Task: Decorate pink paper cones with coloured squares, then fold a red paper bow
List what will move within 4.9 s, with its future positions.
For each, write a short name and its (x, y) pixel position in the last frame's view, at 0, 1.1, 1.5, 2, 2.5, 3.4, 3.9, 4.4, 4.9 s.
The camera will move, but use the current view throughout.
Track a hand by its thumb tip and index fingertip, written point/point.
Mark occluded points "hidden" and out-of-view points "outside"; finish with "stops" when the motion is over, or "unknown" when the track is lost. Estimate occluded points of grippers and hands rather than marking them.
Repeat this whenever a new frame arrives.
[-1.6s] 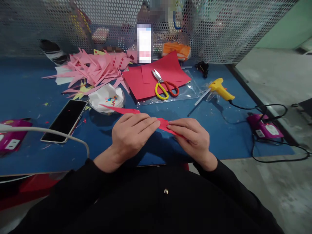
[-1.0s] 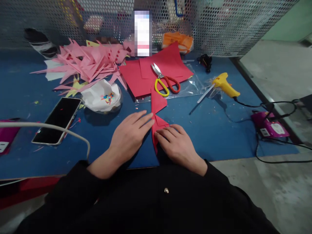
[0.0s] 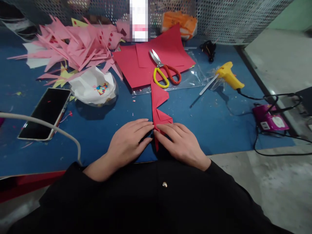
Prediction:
left hand: (151, 137)/(154, 127) (154, 127)/(152, 131) (155, 127)/(152, 130) (154, 126)/(152, 131) (152, 126)/(151, 132) (157, 136)/(159, 129) (158, 145)/(159, 130) stops
right hand: (162, 137)/(154, 131) (165, 128)/(164, 121) (164, 127)/(164, 119) (164, 127)/(166, 119) (164, 127)/(166, 119) (163, 127)/(165, 119) (165, 143)/(164, 129) (161, 148)/(162, 131) (163, 148)/(161, 131)

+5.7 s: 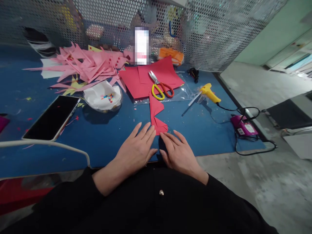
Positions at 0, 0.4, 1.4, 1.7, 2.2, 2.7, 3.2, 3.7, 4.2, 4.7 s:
folded red paper bow piece: (156, 115) (157, 116) (139, 123) (137, 129) (155, 118) (147, 125) (145, 124) (144, 123) stops
left hand: (157, 148)/(157, 133) (157, 148)/(155, 135) (117, 119)/(118, 125) (102, 111)/(107, 120) (148, 132)/(147, 122) (148, 138)/(155, 134) (148, 145)/(150, 141) (149, 143)/(147, 144) (149, 141)/(147, 145) (150, 141)/(146, 147)
right hand: (161, 149)/(158, 136) (162, 149)/(159, 136) (170, 121)/(164, 106) (165, 122)/(155, 117) (173, 130)/(171, 127) (161, 140)/(156, 136) (161, 140)/(155, 140) (158, 138)/(158, 141) (156, 136)/(159, 139) (156, 137)/(159, 140)

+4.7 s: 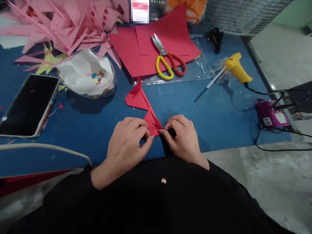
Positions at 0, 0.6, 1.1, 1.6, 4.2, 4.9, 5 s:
folded red paper bow piece: (146, 110) (146, 109) (146, 111) (144, 111) (165, 109) (170, 104) (170, 104)
white charging cable: (46, 146) (46, 146) (46, 146) (46, 146) (46, 146) outside outside
left hand: (154, 135)/(149, 141) (156, 140)/(159, 135) (154, 151)/(155, 138) (154, 151)/(154, 139) (168, 83)/(167, 83) (166, 68)/(168, 71) (176, 58)/(176, 63)
right hand: (161, 128)/(165, 132) (160, 127)/(165, 131) (166, 128)/(165, 125) (164, 137)/(155, 127) (149, 93)/(153, 95) unknown

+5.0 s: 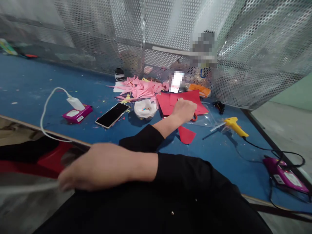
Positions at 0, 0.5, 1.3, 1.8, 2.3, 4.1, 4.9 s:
folded red paper bow piece: (185, 134) (177, 130) (184, 130) (183, 130) (185, 130) (180, 111) (180, 111)
white paper bowl of coloured squares: (145, 109) (145, 109) (145, 109) (154, 111) (154, 109) (155, 104) (155, 104)
white charging cable: (41, 187) (40, 123) stops
left hand: (191, 110)/(191, 112) (144, 97)/(138, 97) (152, 120)/(154, 116) (148, 114)/(150, 122) (148, 115)/(150, 121) (121, 99)/(121, 97) (132, 102)/(131, 101)
right hand: (71, 165)/(74, 168) (184, 124)/(184, 122) (189, 127)/(187, 128) (189, 128)/(184, 128) (188, 126)/(187, 129) (169, 134)/(171, 135) (169, 132)/(171, 134)

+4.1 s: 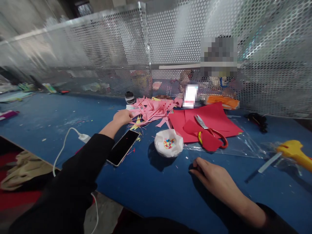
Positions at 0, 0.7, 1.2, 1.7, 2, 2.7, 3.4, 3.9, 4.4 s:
scissors with yellow and red handles: (210, 131) (210, 131) (210, 131) (210, 131) (210, 131) (210, 131) (207, 128) (210, 127) (231, 116)
long pointed pink paper scrap: hidden (147, 122) (148, 120) (179, 136) (194, 149) (188, 151) (181, 156) (181, 160) (180, 160)
left hand: (133, 123)/(133, 121) (144, 126)/(142, 124) (146, 121)/(145, 125) (173, 145)/(172, 149) (187, 159)/(185, 162) (178, 150)/(176, 153) (174, 149)/(168, 145) (174, 149)/(174, 148) (174, 149)/(175, 150)
right hand: (192, 169)/(196, 171) (193, 167)/(196, 170) (193, 167)/(196, 170) (194, 154)/(192, 154) (190, 152)/(188, 153) (209, 144)/(200, 144) (208, 135)/(211, 134) (206, 133)/(211, 133) (218, 118)/(223, 114)

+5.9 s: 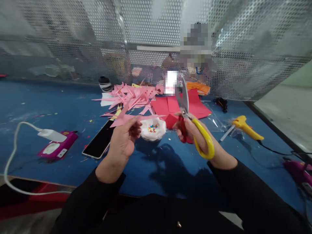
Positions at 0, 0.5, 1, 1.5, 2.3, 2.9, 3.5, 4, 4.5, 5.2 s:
scissors with yellow and red handles: (189, 121) (159, 141) (147, 132) (174, 131) (188, 141) (159, 129) (161, 147) (158, 149) stops
long pointed pink paper scrap: (126, 119) (111, 116) (109, 117) (123, 116) (159, 129) (134, 119) (127, 115) (131, 119) (129, 117) (130, 119)
left hand: (139, 116)/(138, 119) (122, 111)/(123, 111) (121, 111)/(121, 113) (141, 118)/(142, 122) (170, 139)/(168, 142) (145, 132)/(141, 133) (133, 121)/(133, 123) (137, 128)/(136, 130) stops
right hand: (184, 118)/(175, 115) (149, 135)/(148, 147) (135, 125)/(144, 139) (163, 134)/(161, 127) (173, 147)/(175, 136) (143, 134)/(151, 125) (155, 153)/(154, 143) (151, 155)/(150, 146) (150, 156)/(149, 143) (151, 156)/(148, 147)

